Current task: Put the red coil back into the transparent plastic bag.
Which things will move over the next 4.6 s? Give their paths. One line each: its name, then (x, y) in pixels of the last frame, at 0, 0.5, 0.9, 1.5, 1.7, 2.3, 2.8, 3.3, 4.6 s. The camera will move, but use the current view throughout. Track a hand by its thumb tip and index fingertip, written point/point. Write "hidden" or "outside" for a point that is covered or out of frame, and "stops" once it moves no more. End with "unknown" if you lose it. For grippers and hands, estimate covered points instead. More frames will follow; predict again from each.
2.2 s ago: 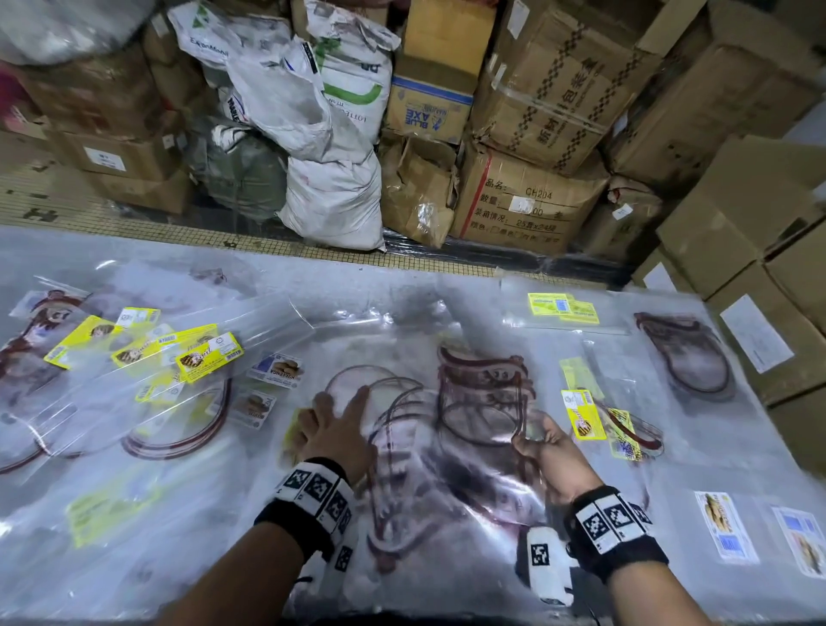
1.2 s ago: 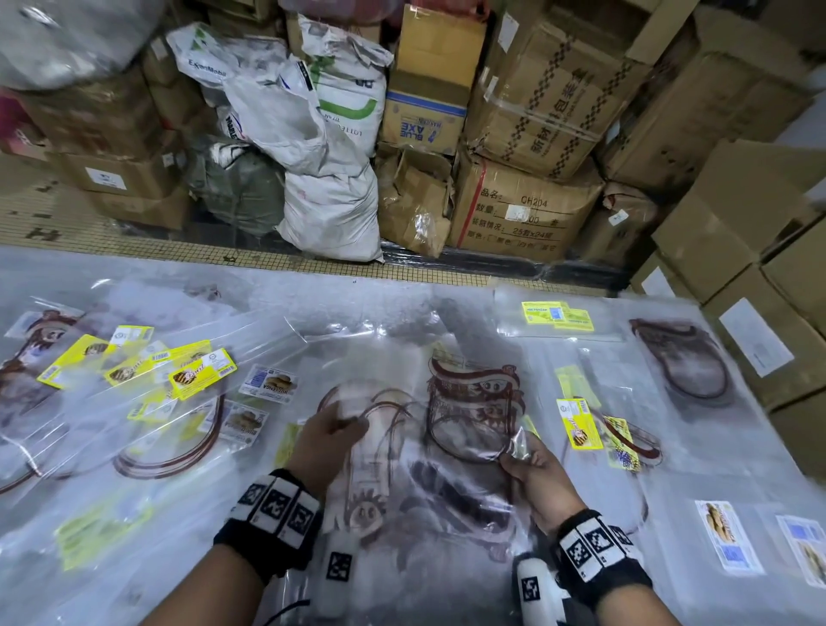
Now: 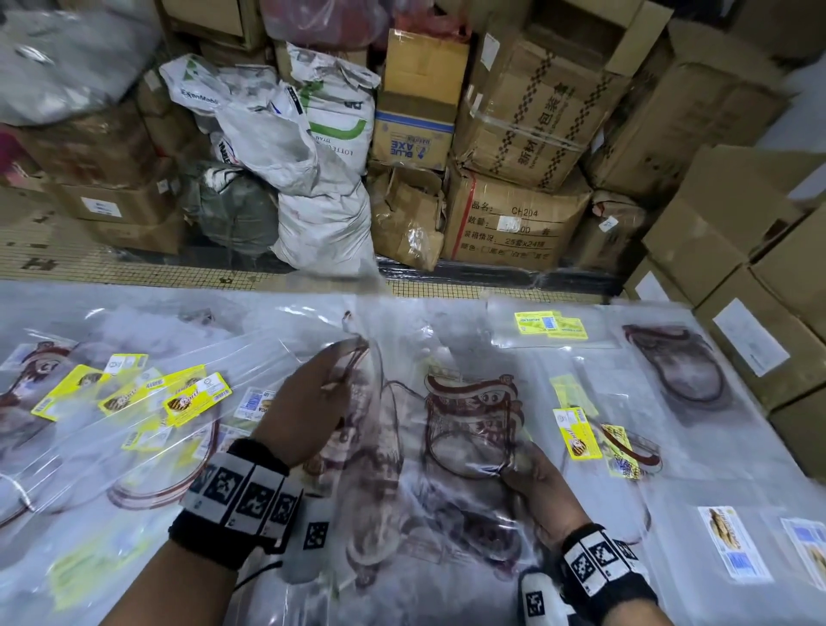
stack of clear bags with red coil print: (470, 465) (472, 504) (472, 480) (466, 466) (462, 471) (458, 476) (451, 474) (456, 485) (473, 484)
clear bag with red coil print: (351, 407) (473, 365) (450, 453) (463, 462) (462, 468) (458, 476) (451, 474) hidden hidden
clear bag with red coil print: hidden hidden (342, 444) (342, 444) (342, 444) (344, 446) (360, 430) (440, 458) (473, 485)
left hand: (348, 382)/(371, 344) (425, 354)/(425, 296) (422, 443)/(409, 416) (428, 446)/(428, 450) (429, 446)/(415, 458) (311, 440)/(305, 409) (371, 367)/(394, 348) (407, 407)/(409, 376) (355, 463)/(329, 423)
right hand: (498, 475)/(495, 441) (502, 473)/(492, 453) (495, 483)/(488, 437) (493, 468)/(491, 437) (491, 475)/(491, 447) (489, 486)/(485, 457) (476, 477)/(482, 441) (485, 482)/(478, 446) (509, 483)/(516, 469)

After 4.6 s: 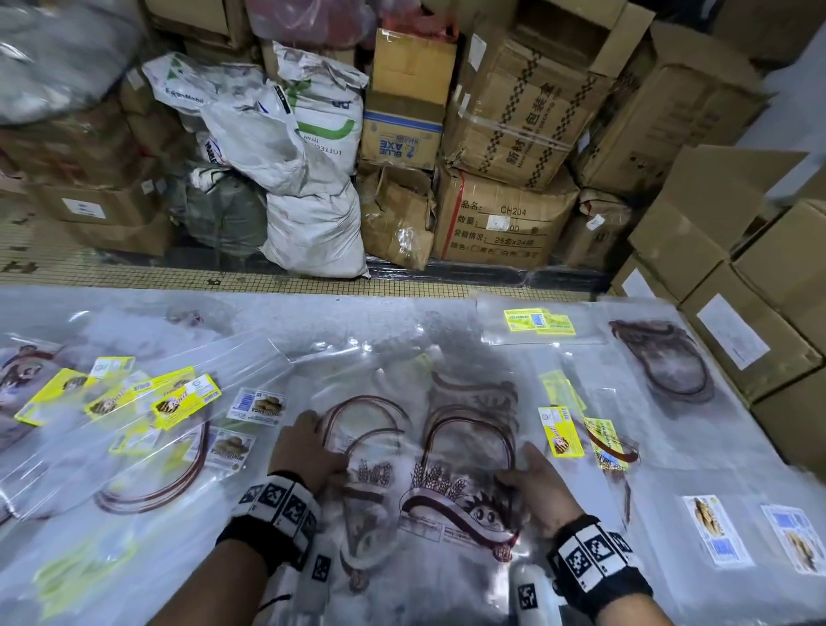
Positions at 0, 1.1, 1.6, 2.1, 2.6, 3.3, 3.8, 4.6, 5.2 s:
stack of clear bags with red coil print: (465, 480) (450, 476) (443, 482) (455, 485) (452, 483) (449, 477) (431, 483) (420, 479) (400, 478)
clear bag with red coil print: (365, 458) (443, 474) (443, 482) (455, 485) (453, 483) (450, 477) hidden hidden hidden
clear bag with red coil print: (365, 497) (365, 497) (365, 497) (333, 485) (311, 492) hidden (384, 486) (376, 497) (314, 505)
left hand: (347, 462)/(320, 422) (420, 454)/(382, 391) (414, 457)/(395, 413) (315, 461)/(294, 421) (332, 456)/(338, 427) (341, 410)/(369, 364) (388, 434)/(383, 381) (392, 458)/(383, 436) (368, 452)/(359, 434)
right hand: (500, 478)/(507, 464) (470, 483)/(465, 445) (469, 475)/(466, 447) (483, 487)/(493, 469) (482, 490)/(490, 468) (480, 476)/(471, 439) (455, 461)/(460, 437) (462, 468)/(447, 453) (451, 484)/(458, 463)

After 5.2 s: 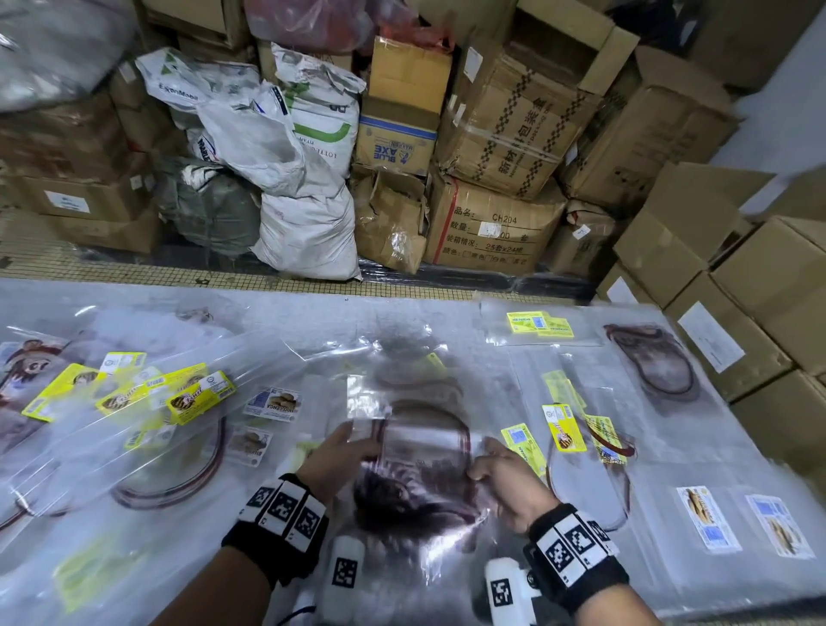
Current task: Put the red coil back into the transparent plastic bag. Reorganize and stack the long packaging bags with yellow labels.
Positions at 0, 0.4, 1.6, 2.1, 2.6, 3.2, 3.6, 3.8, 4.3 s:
stack of clear bags with red coil print: (419, 471) (417, 453) (636, 399) (688, 363) (676, 378) (665, 385) stops
clear bag with red coil print: (419, 471) (416, 453) (641, 398) (694, 362) (681, 377) (669, 384) hidden hidden hidden
left hand: (391, 446)/(375, 429) (385, 435)/(363, 401) (617, 407)/(582, 344) (660, 380)/(632, 337) (649, 391)/(621, 343) (670, 435)/(645, 374) (671, 388)/(649, 368) (594, 407)/(580, 376) (511, 464)/(477, 409)
right hand: (467, 477)/(474, 456) (461, 465)/(466, 435) (679, 401)/(664, 375) (723, 360)/(709, 343) (707, 374)/(699, 358) (676, 405)/(672, 372) (676, 392)/(680, 363) (647, 389)/(641, 371) (520, 452)/(526, 432)

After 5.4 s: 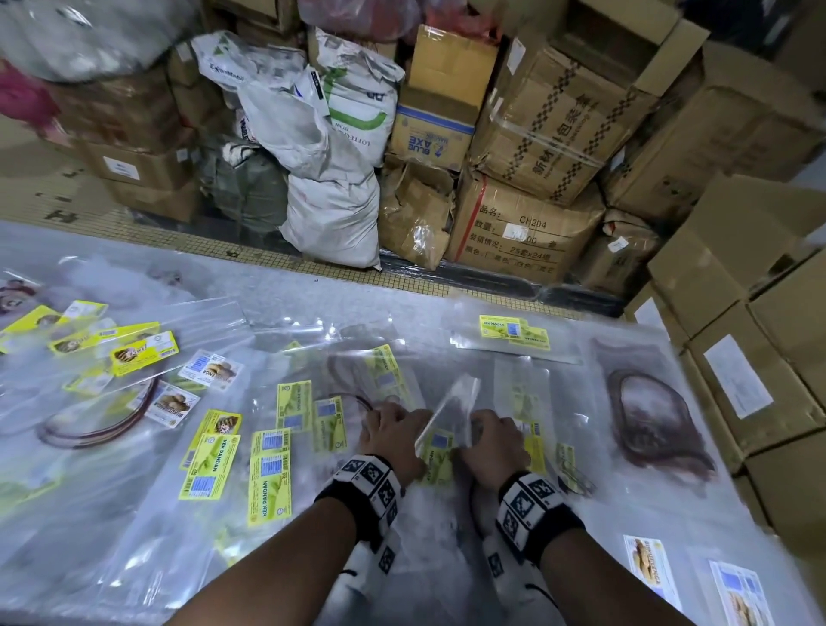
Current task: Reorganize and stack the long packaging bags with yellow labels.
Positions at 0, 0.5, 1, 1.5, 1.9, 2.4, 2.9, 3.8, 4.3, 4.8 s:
bunch of long bags with yellow-green labels: (438, 457) (435, 379) (305, 477) (295, 475) (262, 447) (347, 436) (341, 448) (301, 450) (330, 455) (342, 453)
left hand: (420, 463)/(429, 414) (332, 417)/(330, 381) (239, 491)/(190, 424) (213, 466)/(167, 412) (257, 427)/(238, 427) (266, 470)/(239, 428) (237, 458)/(221, 426) (299, 427)/(278, 394) (282, 440)/(284, 421) (261, 457)/(256, 418)
right hand: (454, 445)/(468, 421) (463, 360)/(461, 357) (306, 457)/(317, 429) (307, 457)/(311, 437) (284, 422)/(283, 411) (347, 443)/(361, 404) (349, 457)/(351, 427) (306, 420)/(312, 403) (369, 441)/(353, 425) (343, 448)/(354, 408)

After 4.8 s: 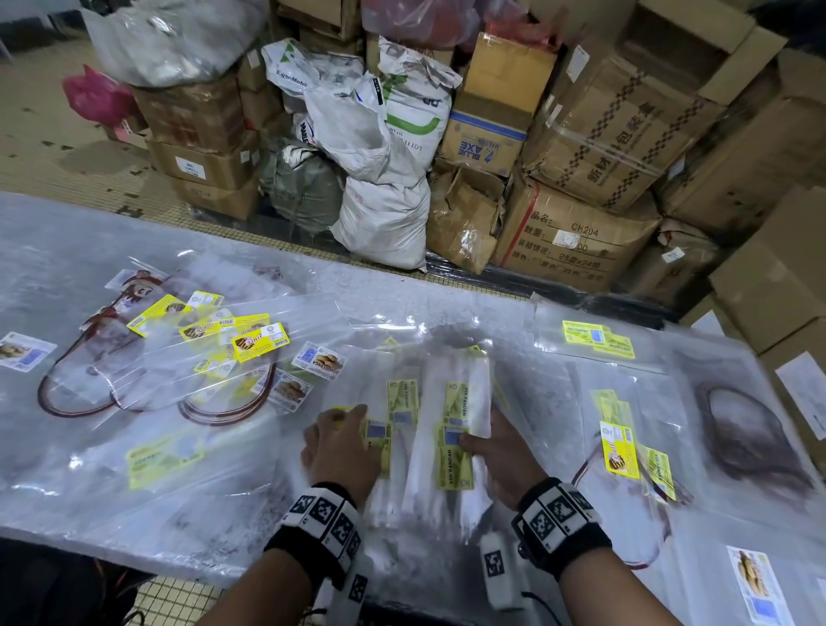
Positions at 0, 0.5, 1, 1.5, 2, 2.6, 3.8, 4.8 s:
bunch of long bags with yellow-green labels: (454, 445) (458, 445) (455, 448) (419, 423) (487, 439) (487, 436) (521, 418) (394, 380)
left hand: (376, 444)/(368, 408) (343, 443)/(337, 413) (342, 444)/(343, 417) (415, 437)/(403, 392) (410, 443)/(390, 390) (426, 428)/(421, 401) (462, 453)/(418, 385) (408, 419)/(373, 371)
right hand: (454, 441)/(460, 404) (461, 449)/(464, 408) (456, 454)/(457, 421) (451, 398)/(443, 401) (495, 435)/(499, 403) (488, 430)/(495, 395) (527, 422)/(526, 396) (409, 353)/(397, 365)

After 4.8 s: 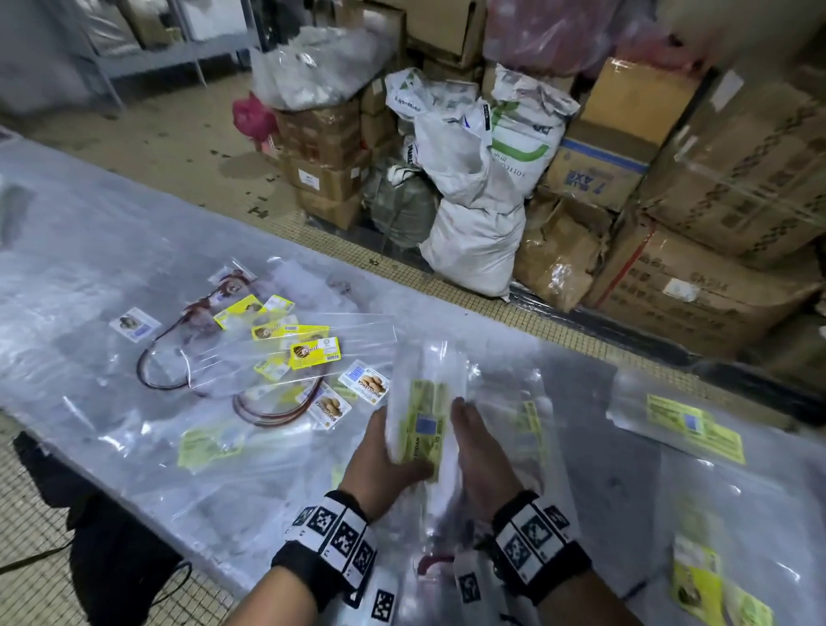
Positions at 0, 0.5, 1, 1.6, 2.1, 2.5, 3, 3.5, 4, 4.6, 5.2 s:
bunch of long bags with yellow-green labels: (423, 423) (436, 382) (497, 411) (649, 432) (691, 421) (675, 433) (683, 422) (695, 425) stops
long clear bag with bright yellow label: (697, 578) (697, 578) (697, 578) (697, 578) (697, 578) (697, 578) (697, 578) (680, 586) (644, 574) (479, 511) (415, 472)
long clear bag with bright yellow label: (377, 478) (377, 478) (377, 478) (377, 478) (377, 478) (377, 478) (377, 478) (377, 478) (377, 478) (395, 484) (370, 439)
left hand: (431, 469)/(406, 408) (383, 452)/(389, 407) (423, 398)/(437, 379) (585, 398)/(580, 373) (639, 390)/(633, 359) (664, 432)/(654, 374) (672, 410)/(655, 369) (681, 585)/(647, 489) (609, 527)/(620, 502) (393, 514)/(395, 439) (362, 458)/(360, 408)
right hand: (444, 398)/(434, 406) (445, 369)/(476, 374) (548, 439)/(567, 437) (722, 482)/(750, 467) (754, 451)/(811, 424) (710, 450)/(726, 431) (723, 439)/(747, 419) (705, 564)/(720, 554) (670, 539)/(678, 539) (488, 483)/(498, 464) (421, 466)/(427, 433)

